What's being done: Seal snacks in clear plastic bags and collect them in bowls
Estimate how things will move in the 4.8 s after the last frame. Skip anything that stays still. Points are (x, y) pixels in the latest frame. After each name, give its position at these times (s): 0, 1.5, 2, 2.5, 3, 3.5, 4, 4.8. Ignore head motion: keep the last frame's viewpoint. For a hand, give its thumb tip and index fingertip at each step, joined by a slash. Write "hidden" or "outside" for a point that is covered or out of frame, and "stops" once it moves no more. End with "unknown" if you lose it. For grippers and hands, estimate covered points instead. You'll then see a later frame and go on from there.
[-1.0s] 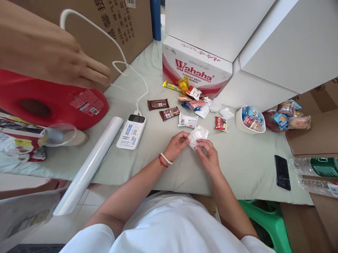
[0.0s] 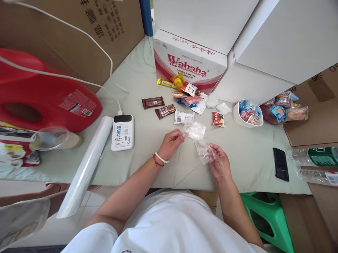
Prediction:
clear plastic bag: (203, 148) (192, 149) (197, 149) (195, 149) (189, 159) (190, 155) (189, 152) (192, 147)
left hand: (186, 135)/(183, 142) (187, 139)/(185, 139) (202, 151)/(201, 149) (196, 148)/(197, 150) (167, 149)/(163, 151) (185, 142)/(178, 139) (167, 137)/(165, 143) (168, 145)/(170, 140)
right hand: (209, 148)/(209, 147) (206, 143)/(207, 146) (207, 145)/(205, 142) (202, 150)/(203, 149) (211, 153)/(212, 149) (208, 156)/(208, 148) (218, 162)/(217, 158) (220, 135)/(222, 132)

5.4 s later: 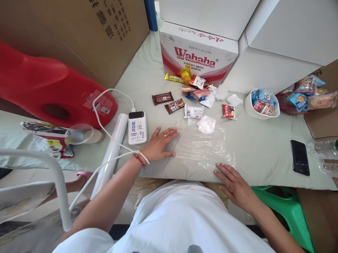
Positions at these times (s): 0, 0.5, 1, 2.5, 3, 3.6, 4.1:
white snack packet: (194, 111) (194, 111) (194, 111) (194, 111) (201, 103) (192, 146) (195, 146)
clear plastic bag: (203, 146) (203, 146) (201, 144) (200, 153) (203, 153) (197, 156) (197, 156)
left hand: (175, 153)/(180, 134) (181, 143)/(185, 141) (181, 145)/(183, 141) (183, 150)/(182, 135) (184, 151)/(181, 136) (181, 150)/(179, 135) (177, 151)/(177, 135)
right hand: (222, 184)/(213, 172) (216, 167)/(209, 160) (205, 154)/(202, 155) (224, 139)/(220, 134) (204, 113)/(205, 100) (196, 154)/(194, 139) (197, 155)/(199, 137)

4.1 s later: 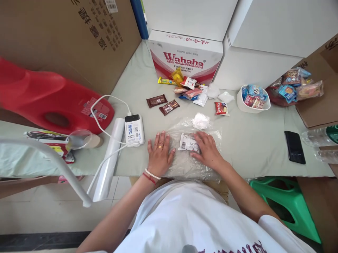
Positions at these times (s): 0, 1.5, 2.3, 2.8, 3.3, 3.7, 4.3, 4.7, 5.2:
white snack packet: (189, 143) (193, 145) (181, 144) (186, 144) (194, 143) (191, 143) (195, 137) (280, 96) (261, 95)
clear plastic bag: (193, 153) (196, 140) (189, 143) (192, 143) (199, 142) (196, 143) (196, 137) (280, 96) (261, 95)
left hand: (173, 149)/(171, 135) (185, 147)/(192, 142) (160, 141)/(165, 138) (179, 147)/(180, 148) (191, 142)/(187, 133) (192, 142)/(185, 140) (194, 146)/(200, 145) (164, 166)/(166, 163) (166, 165)/(168, 163)
right hand: (193, 152)/(193, 135) (189, 126)/(189, 123) (192, 152)/(183, 149) (194, 156)/(183, 155) (207, 134)/(210, 131) (207, 140)/(208, 143) (202, 145)/(201, 135) (307, 89)/(287, 91) (264, 96)/(269, 95)

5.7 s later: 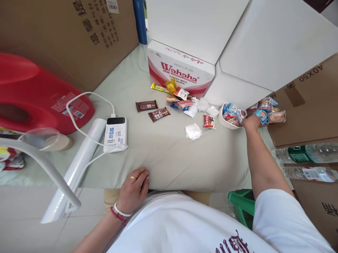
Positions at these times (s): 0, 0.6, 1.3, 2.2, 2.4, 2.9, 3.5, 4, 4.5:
clear plastic bag: (212, 111) (211, 109) (178, 147) (189, 151) (190, 153) (189, 155) (186, 151) (180, 151) (187, 157)
folded clear plastic bag: hidden hidden (179, 148) (165, 138) stops
left hand: (147, 176)/(151, 173) (143, 177)/(148, 175) (173, 150)/(174, 149) (184, 162)/(183, 155) (183, 157)/(183, 160) (180, 155)/(179, 158) (179, 159)/(178, 161) (175, 154)/(172, 158) (169, 153)/(167, 157)
right hand: (247, 115)/(250, 115) (215, 112)/(213, 113) (193, 152)/(191, 152) (191, 152)/(194, 153) (192, 156)/(193, 155) (198, 158)/(199, 157) (189, 154)/(186, 159) (180, 158)/(182, 160) (205, 165)/(207, 164)

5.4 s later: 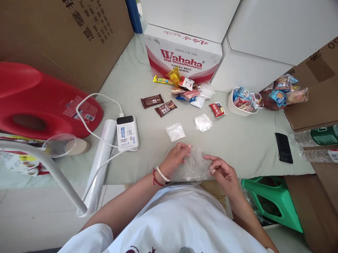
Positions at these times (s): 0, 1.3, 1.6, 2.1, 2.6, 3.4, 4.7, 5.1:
clear plastic bag: (195, 164) (193, 157) (190, 165) (191, 163) (196, 159) (192, 155) (200, 145) (200, 151)
left hand: (188, 145)/(187, 149) (180, 159)/(179, 155) (187, 151)/(184, 156) (186, 142)/(187, 151) (187, 143)/(184, 152) (185, 146)/(184, 155) (184, 151)/(170, 132) (167, 150)/(163, 137)
right hand: (211, 168)/(212, 171) (218, 165)/(216, 163) (188, 161)/(192, 148) (195, 155)/(195, 156) (214, 151)/(214, 151) (194, 151)/(195, 152) (227, 147)/(228, 148) (223, 147)/(224, 148)

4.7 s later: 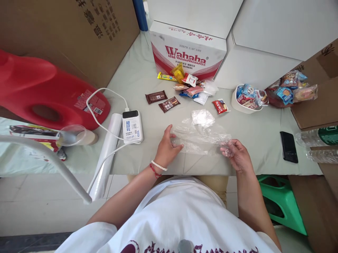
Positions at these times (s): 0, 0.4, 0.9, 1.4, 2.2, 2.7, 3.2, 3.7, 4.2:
clear plastic bag: (201, 139) (201, 145) (206, 146) (211, 149) (203, 146) (204, 151) (202, 149) (201, 151) (199, 152)
red and white snack packet: (220, 106) (220, 106) (220, 106) (220, 106) (220, 106) (220, 106) (220, 106) (223, 127) (197, 146)
left hand: (185, 145)/(172, 127) (168, 143)/(165, 131) (180, 166)/(191, 164) (187, 150)/(190, 149) (170, 164)/(176, 164) (196, 150)/(200, 143) (186, 156)/(185, 140) (188, 155)/(184, 137) (172, 164)/(186, 154)
right hand: (228, 142)/(230, 144) (224, 142)/(225, 144) (247, 138)/(234, 139) (237, 153)/(240, 149) (233, 155)/(235, 155) (214, 143)/(209, 138) (224, 118)/(227, 110) (230, 120)/(225, 120) (208, 172)/(203, 157)

